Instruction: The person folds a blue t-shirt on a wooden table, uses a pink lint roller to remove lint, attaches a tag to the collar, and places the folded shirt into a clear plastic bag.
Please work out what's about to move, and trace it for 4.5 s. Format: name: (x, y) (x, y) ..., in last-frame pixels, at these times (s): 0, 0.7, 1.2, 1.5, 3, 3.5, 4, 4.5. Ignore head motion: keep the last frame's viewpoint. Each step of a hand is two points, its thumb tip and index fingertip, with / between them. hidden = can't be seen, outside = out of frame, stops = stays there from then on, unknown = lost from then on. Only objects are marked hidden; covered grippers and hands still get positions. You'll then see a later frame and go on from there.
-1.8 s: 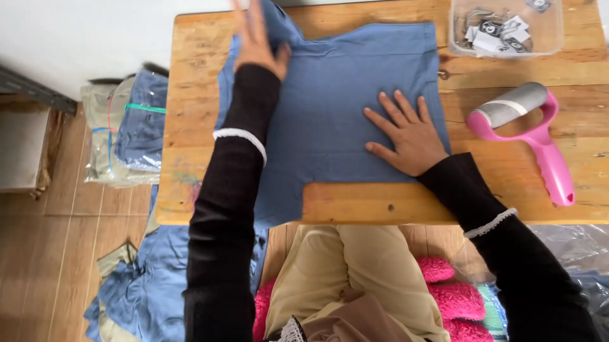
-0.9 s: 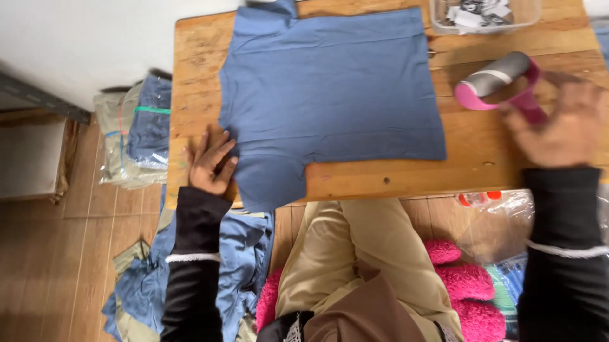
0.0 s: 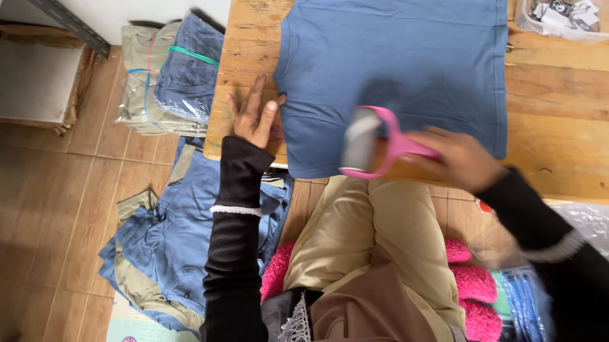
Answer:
pink lint roller: (385, 144) (350, 59) (515, 91) (335, 14) (425, 100) outside outside outside
left hand: (273, 104)/(263, 75) (291, 126)/(283, 106) (336, 134)/(326, 94) (325, 157)/(317, 116) (374, 45)/(367, 19) (381, 41)/(370, 16) (372, 45)/(365, 17) (372, 44)/(366, 13)
right hand: (409, 160)/(403, 141) (364, 72)/(364, 54) (535, 119)/(541, 90) (351, 23)/(350, 15) (452, 108)/(450, 85) outside (474, 79)/(489, 45) (428, 122)/(449, 79)

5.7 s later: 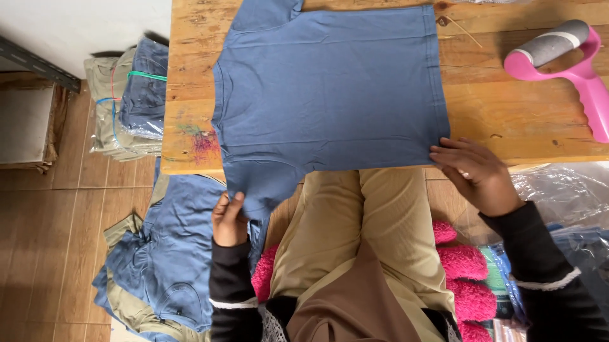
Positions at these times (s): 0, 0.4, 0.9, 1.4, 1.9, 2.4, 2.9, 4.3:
blue t-shirt: (324, 90) (322, 72) (321, 75) (324, 76) (325, 82) (332, 85) stops
pink lint roller: (569, 68) (569, 68) (569, 68) (569, 68) (569, 68) (569, 68) (519, 50) (529, 60)
left hand: (241, 195)/(241, 192) (212, 97)/(218, 98) (230, 145)/(228, 134) (227, 141)/(224, 145) (290, 143)/(273, 102) (273, 151)/(246, 110) (229, 154)/(228, 139) (277, 90)/(259, 50)
right hand: (440, 167)/(432, 159) (431, 95)/(426, 85) (428, 124)/(422, 111) (437, 129)/(430, 128) (386, 141)/(381, 109) (483, 104)/(488, 68) (518, 103)/(537, 102) (541, 81)/(563, 47)

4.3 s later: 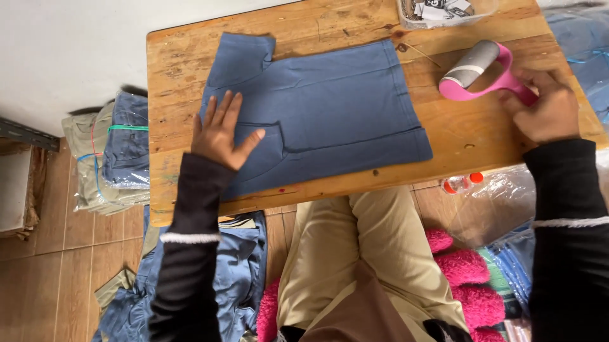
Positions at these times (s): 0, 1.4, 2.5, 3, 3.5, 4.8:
blue t-shirt: (314, 116) (311, 122) (316, 134) (309, 126) (303, 128) (303, 128)
pink lint roller: (490, 78) (491, 79) (491, 79) (491, 79) (493, 83) (343, 79)
left hand: (262, 133)/(240, 97) (206, 75)/(208, 79) (206, 100)/(204, 98) (260, 116)/(250, 90) (150, 93)/(165, 74) (249, 118)/(243, 91)
right hand: (504, 95)/(517, 64) (373, 67)/(371, 66) (376, 76)/(377, 72) (351, 107)/(346, 82) (497, 107)/(496, 92) (365, 87)/(358, 64)

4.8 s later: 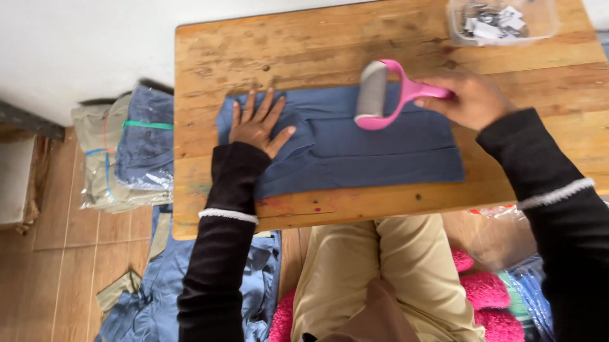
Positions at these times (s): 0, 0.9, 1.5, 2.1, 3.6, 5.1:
blue t-shirt: (341, 140) (340, 121) (351, 147) (404, 193) (339, 133) (347, 124)
pink lint roller: (395, 93) (584, 118) (574, 116) stops
left hand: (292, 128)/(284, 97) (403, 173)/(402, 120) (431, 219)/(432, 214) (446, 298)/(456, 288) (353, 216)/(342, 212) (447, 259)/(448, 208)
right hand: (422, 105)/(416, 79) (593, 137)/outside (457, 206)/(455, 161) (534, 231)/(524, 216) (411, 160)/(405, 146) (407, 156)/(402, 117)

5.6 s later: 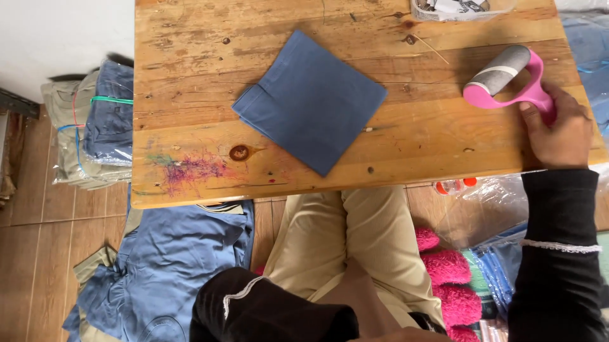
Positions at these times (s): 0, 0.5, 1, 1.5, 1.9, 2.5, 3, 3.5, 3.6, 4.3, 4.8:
blue t-shirt: (312, 103) (312, 103) (312, 103) (312, 103) (312, 103) (312, 103) (312, 103) (313, 115) (313, 117) (315, 83) (320, 87)
pink lint roller: (516, 87) (377, 100) (286, 86) (245, 92) (328, 56) (371, 138) (469, 97) (469, 97) (469, 97) (469, 97) (455, 87)
right hand: (525, 105)/(545, 83) (396, 122)/(401, 99) (305, 104)/(303, 79) (259, 104)/(259, 83) (340, 70)/(345, 55) (390, 152)/(389, 131) (429, 112)/(442, 88) (359, 102)/(370, 94) (357, 100)/(365, 93) (345, 153)/(340, 133) (461, 115)/(477, 92)

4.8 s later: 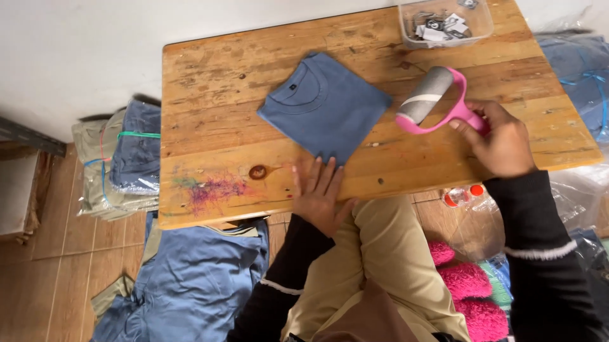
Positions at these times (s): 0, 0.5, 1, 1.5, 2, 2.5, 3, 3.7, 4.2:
blue t-shirt: (325, 107) (325, 107) (325, 107) (325, 107) (325, 107) (331, 117) (342, 128) (340, 135) (340, 135)
pink lint roller: (445, 105) (256, 103) (307, 63) (414, 135) (486, 109) (493, 98) stops
black and white hang tag with chain: hidden hidden hidden hidden hidden hidden hidden (438, 19) outside
left hand: (356, 198)/(341, 167) (352, 200)/(336, 168) (354, 196)/(337, 166) (359, 198)/(341, 168) (357, 174)/(342, 164) (391, 132)/(382, 98) (398, 153)/(399, 115) (399, 152)/(399, 115) (369, 121)/(363, 83)
right hand: (452, 126)/(464, 106) (268, 111)/(270, 95) (313, 76)/(321, 66) (427, 144)/(429, 123) (496, 125)/(502, 108) (496, 35)/(496, 25) (442, 28)/(435, 23) (440, 21)/(440, 23) (436, 3)/(430, 2)

